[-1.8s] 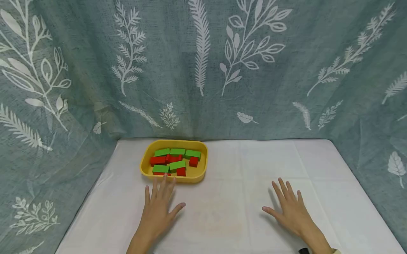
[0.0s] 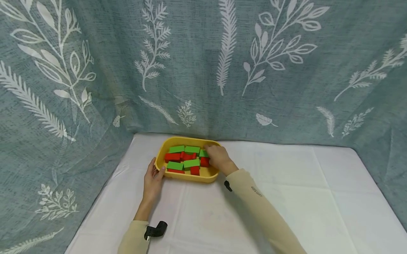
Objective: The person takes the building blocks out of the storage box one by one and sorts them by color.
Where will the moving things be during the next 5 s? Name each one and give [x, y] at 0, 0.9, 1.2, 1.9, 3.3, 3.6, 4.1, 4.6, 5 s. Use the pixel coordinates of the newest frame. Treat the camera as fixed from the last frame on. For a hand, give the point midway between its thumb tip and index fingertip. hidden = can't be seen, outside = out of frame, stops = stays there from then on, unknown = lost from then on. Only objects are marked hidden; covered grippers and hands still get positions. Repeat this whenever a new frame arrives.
green rectangular block: [205, 153] [239, 147] [241, 155] stops
green rectangular block: [192, 150] [192, 150] [192, 150] [192, 150] [214, 145] [238, 145] [261, 153] [263, 158] [263, 158]
right hand: [199, 152] [231, 144] [234, 151] [213, 142] [211, 142] [234, 142] [256, 150] [259, 155] [239, 145]

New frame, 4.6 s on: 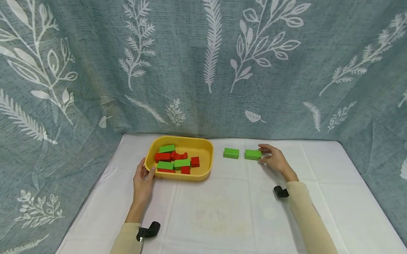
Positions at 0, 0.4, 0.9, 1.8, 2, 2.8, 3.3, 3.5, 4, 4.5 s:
green rectangular block: [182, 164] [182, 164] [182, 164] [186, 157] [195, 153] [273, 152] [276, 157] stops
right hand: [249, 152] [229, 143] [181, 159] [181, 153] [190, 147] [270, 146] [271, 154] [264, 149] [186, 152] [162, 160]

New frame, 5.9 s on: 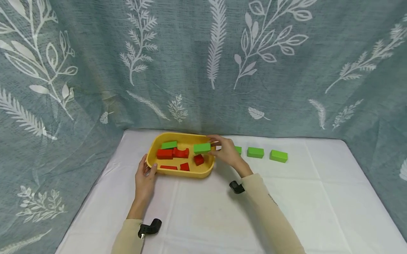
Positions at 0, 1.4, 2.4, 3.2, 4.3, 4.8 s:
green rectangular block: [202, 149] [303, 161] stops
green rectangular block: [169, 145] [169, 145] [169, 145] [167, 146] [197, 140] [250, 138]
right hand: [199, 145] [302, 156] [183, 138] [166, 146] [193, 139] [245, 137]

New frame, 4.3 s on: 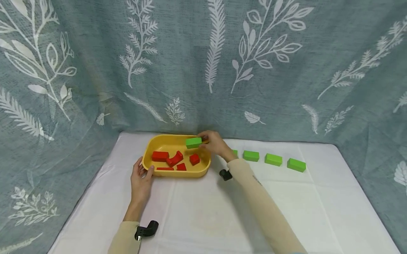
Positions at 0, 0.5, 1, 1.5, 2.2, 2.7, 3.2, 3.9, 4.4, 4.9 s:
green rectangular block: [194, 143] [246, 141] [303, 155] [321, 169] stops
red cube block: [195, 159] [195, 159] [195, 159] [195, 159] [195, 159] [195, 159] [195, 159] [219, 155] [229, 169] [229, 169]
right hand: [190, 141] [242, 140] [297, 153] [317, 166] [266, 143] [191, 151] [186, 155] [211, 149] [220, 164] [189, 160]

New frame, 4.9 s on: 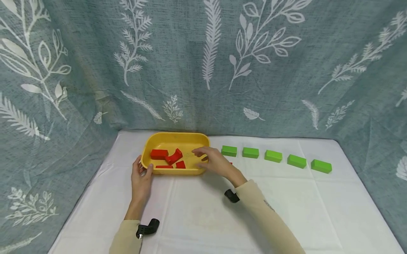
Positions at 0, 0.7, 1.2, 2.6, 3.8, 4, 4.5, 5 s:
red cube block: [181, 165] [182, 163] [208, 154] [242, 168] stops
red arch block: [174, 157] [174, 157] [174, 157] [174, 157] [190, 151] [205, 151] [250, 157] [261, 169]
right hand: [187, 158] [173, 160] [200, 151] [188, 152] [187, 148] [201, 147] [244, 154] [256, 165]

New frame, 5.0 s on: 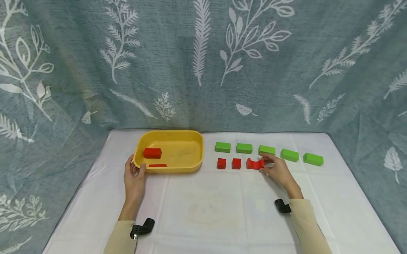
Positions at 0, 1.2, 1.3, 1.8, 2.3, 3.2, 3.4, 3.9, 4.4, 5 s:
red rectangular block: [158, 166] [158, 166] [158, 166] [157, 163] [162, 161] [243, 147] [266, 155] [279, 167] stops
right hand: [250, 161] [155, 160] [154, 161] [153, 161] [157, 156] [239, 145] [260, 151] [273, 165] [272, 156] [189, 140]

